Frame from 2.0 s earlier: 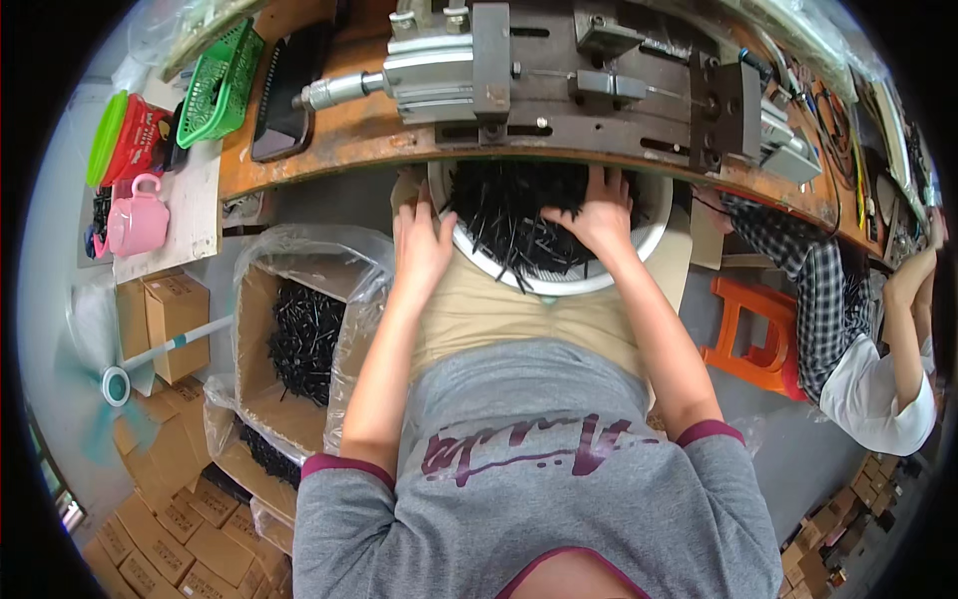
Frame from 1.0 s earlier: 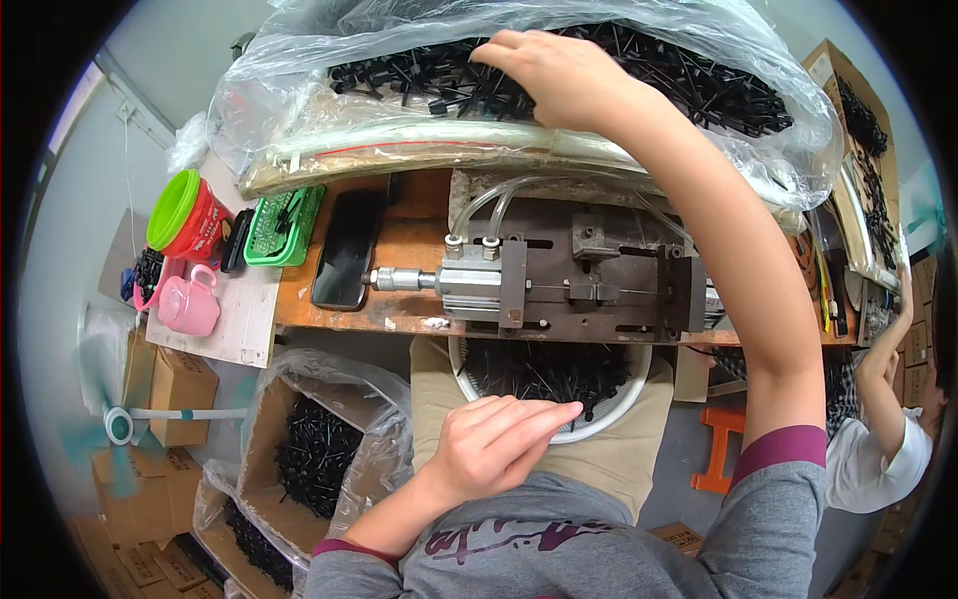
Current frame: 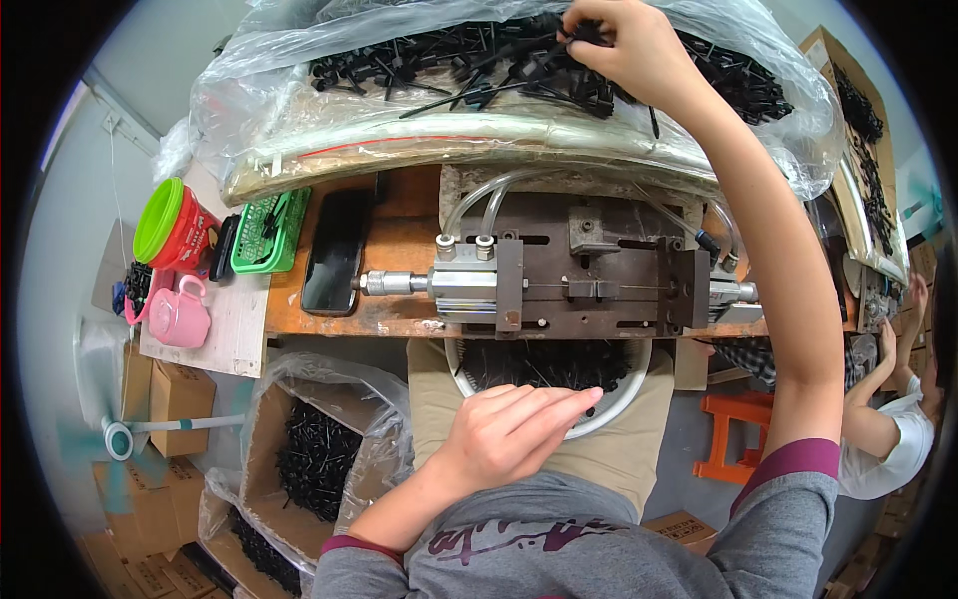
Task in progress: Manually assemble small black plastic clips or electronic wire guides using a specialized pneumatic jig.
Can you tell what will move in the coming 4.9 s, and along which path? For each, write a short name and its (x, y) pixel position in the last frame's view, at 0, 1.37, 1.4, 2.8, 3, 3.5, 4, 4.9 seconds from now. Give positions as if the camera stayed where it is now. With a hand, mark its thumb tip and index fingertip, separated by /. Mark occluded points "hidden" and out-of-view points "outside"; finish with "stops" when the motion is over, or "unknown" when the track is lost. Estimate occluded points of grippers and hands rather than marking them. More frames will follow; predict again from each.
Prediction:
bunch of black plastic stems: (584, 37) (699, 74) (699, 75) (710, 304) (700, 335) (698, 333) (696, 346) (575, 369)
black plastic stem with cap: hidden hidden hidden (593, 278) (617, 285) hidden hidden hidden
left hand: (566, 416)/(591, 392) (664, 131)/(652, 70) (658, 124)/(648, 73) (593, 364)/(593, 335) (646, 407)/(633, 336) (585, 382)/(593, 352) (582, 363)/(590, 333) (588, 345)/(615, 344)
right hand: (574, 47)/(577, 28) (704, 78)/(694, 72) (705, 80)/(695, 73) (723, 301)/(715, 286) (690, 338)/(688, 325) (704, 337)/(707, 323) (691, 355)/(699, 337) (628, 376)/(631, 332)

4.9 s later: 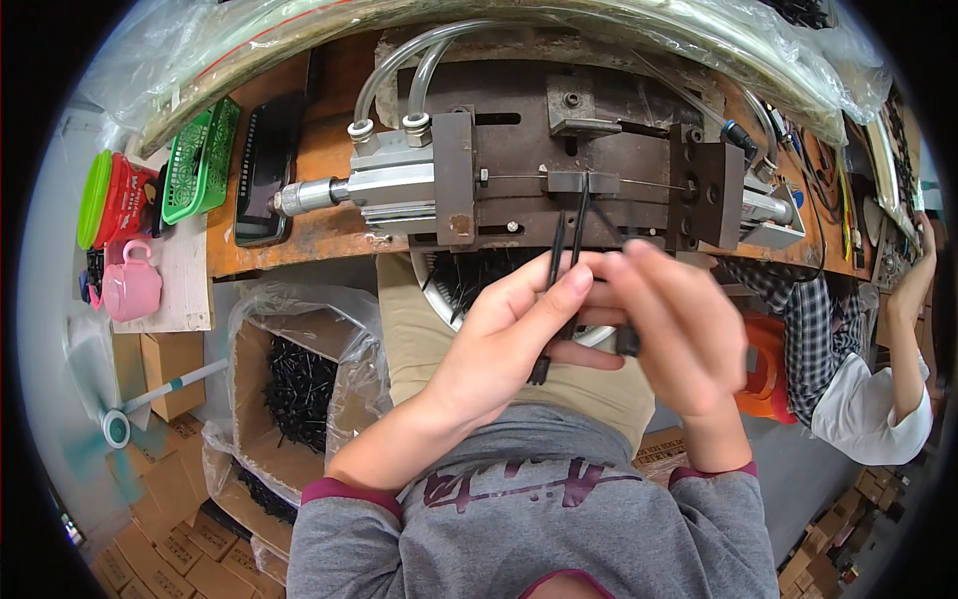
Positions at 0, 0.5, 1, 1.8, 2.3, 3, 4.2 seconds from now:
bunch of black plastic stems: (560, 292) (568, 285) (482, 277) (515, 275) (425, 264) (438, 280) (516, 262)
black plastic stem with cap: (617, 270) (579, 292) (587, 171) hidden hidden hidden hidden
black plastic stem with cap: hidden hidden hidden (598, 234) (586, 173) hidden hidden
left hand: (577, 262)/(614, 259) (578, 284)/(601, 255) (492, 269)/(535, 267) (542, 272)/(573, 262) (441, 249)/(502, 246) (484, 263)/(525, 222) (587, 318)/(572, 219)
right hand: (631, 305)/(638, 247) (607, 352)/(602, 305) (598, 272)/(598, 246) (592, 326)/(588, 293) (604, 287)/(595, 248) (601, 289)/(600, 258) (616, 303)/(620, 271)

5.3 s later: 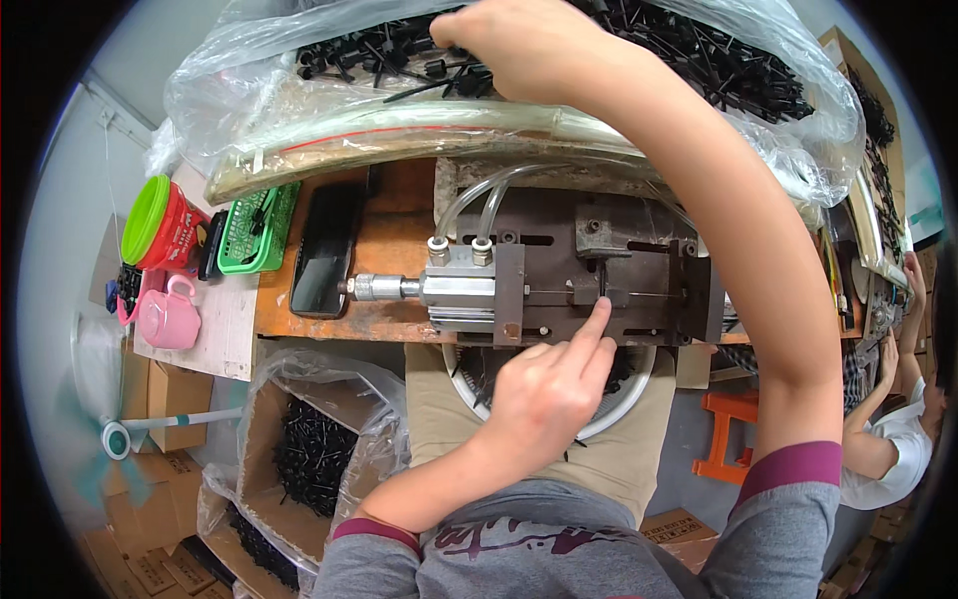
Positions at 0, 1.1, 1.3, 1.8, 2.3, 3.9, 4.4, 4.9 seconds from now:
bunch of black plastic stems: hidden (716, 61) (709, 103) (749, 269) (738, 321) (715, 361) (742, 350) (728, 384)
black plastic stem with cap: hidden hidden (641, 132) (619, 302) (597, 283) hidden hidden hidden
left hand: (594, 374)/(598, 348) (605, 209)/(608, 151) (629, 159)/(630, 113) (592, 373)/(623, 345) (571, 363)/(598, 336) (620, 431)/(648, 401) (597, 397)/(606, 360) (597, 374)/(603, 340)
right hand: (481, 57)/(468, 47) (688, 59)/(673, 52) (672, 98)/(661, 84) (750, 258)/(745, 239) (741, 316)/(738, 298) (696, 358)/(687, 350) (733, 335)/(724, 322) (703, 353)/(705, 334)

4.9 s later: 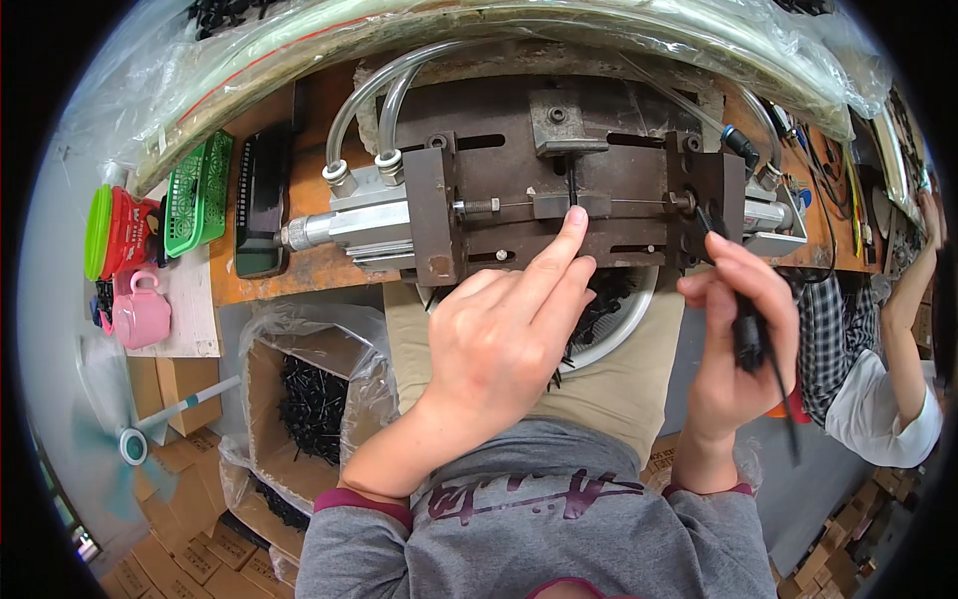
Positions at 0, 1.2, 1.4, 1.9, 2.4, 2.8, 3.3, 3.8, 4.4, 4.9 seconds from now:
bunch of black plastic stems: (748, 329) (657, 358) (669, 381) hidden hidden hidden hidden hidden hidden hidden
bunch of black plastic stems: hidden hidden hidden hidden hidden hidden outside hidden (726, 201) (777, 259)
black plastic stem with cap: hidden hidden (615, 277) (573, 189) hidden hidden hidden hidden hidden hidden
black plastic stem with cap: hidden hidden hidden (738, 384) (721, 328) (555, 191) (573, 187) (575, 192) hidden hidden
black plastic stem with cap: hidden hidden hidden hidden hidden hidden hidden hidden (603, 360) (570, 207)
left hand: (578, 305)/(580, 264) (642, 405)/(648, 339) (613, 378)/(619, 320) (571, 299)/(575, 266) (625, 410)/(671, 370) (565, 323)/(572, 280) (574, 300)/(570, 271) (577, 307)/(577, 278) (566, 403)/(600, 344) (556, 300)/(570, 271)
right hand: (714, 283)/(718, 258) (644, 313)/(638, 266) (630, 298)/(634, 252) (801, 373)/(648, 354) (717, 283)/(581, 197) outside outside unknown

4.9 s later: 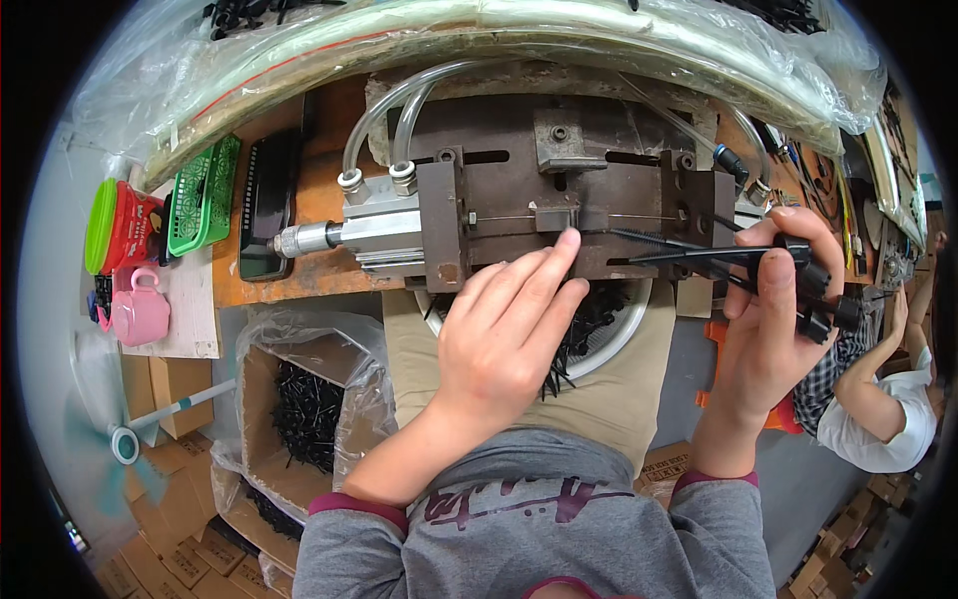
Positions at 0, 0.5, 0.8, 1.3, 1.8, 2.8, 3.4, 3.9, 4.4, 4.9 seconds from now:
bunch of black plastic stems: (763, 270) (767, 295) (682, 357) (721, 334) (684, 357) (726, 348) (648, 366) (724, 345) (690, 371) (630, 371)
black plastic stem with cap: hidden hidden hidden hidden hidden (574, 208) (563, 285) hidden hidden hidden
left hand: (554, 310)/(569, 282) (564, 299)/(567, 275) (631, 418)/(636, 311) (574, 334)/(576, 297) (603, 339)/(597, 281) (568, 312)/(574, 279) (625, 397)/(641, 339) (564, 334)/(581, 293) (571, 330)/(586, 283) (605, 403)/(617, 342)
right hand: (766, 250)/(776, 205) (747, 289)/(785, 249) (628, 345)/(664, 325) (651, 313)/(695, 296) (635, 325)/(665, 300) (669, 304)/(686, 278) (593, 367)/(603, 273) (673, 298)/(664, 267) (656, 305)/(665, 257) (605, 319)/(603, 252)

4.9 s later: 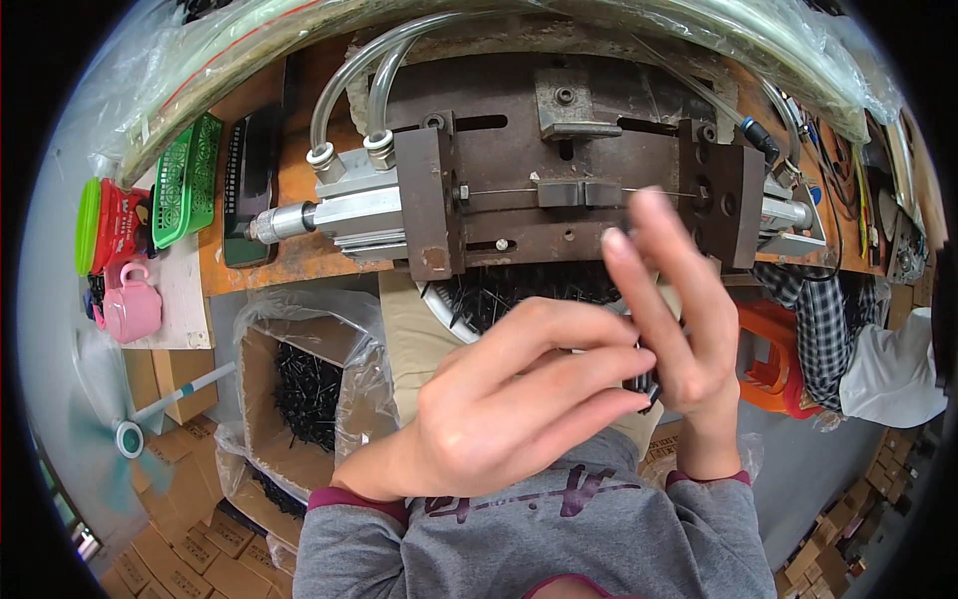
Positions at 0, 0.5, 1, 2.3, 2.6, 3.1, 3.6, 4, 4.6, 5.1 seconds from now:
black plastic stem with cap: hidden (765, 358) (644, 329) (580, 224) hidden hidden hidden hidden hidden hidden
black plastic stem with cap: hidden hidden hidden (623, 233) (585, 194) (578, 187) hidden hidden hidden hidden
black plastic stem with cap: hidden hidden hidden (697, 207) (800, 215) (719, 259) (577, 171) (581, 180) hidden hidden
black plastic stem with cap: hidden hidden hidden hidden hidden hidden hidden outside (572, 180) (583, 169)
left hand: (615, 400)/(631, 337) (571, 301)/(577, 265) (631, 367)/(645, 293) (592, 341)/(621, 290) (574, 304)/(584, 268) (597, 298)/(612, 247) outside outside (573, 319)/(578, 280) (583, 287)/(583, 262)
right hand: (616, 305)/(617, 232) (754, 352)/(790, 205) (632, 198)/(613, 110) (718, 191)/(688, 174) (831, 258)/(775, 149) (675, 332)/(727, 282) (575, 290)/(588, 269) (589, 279)/(603, 246) outside outside

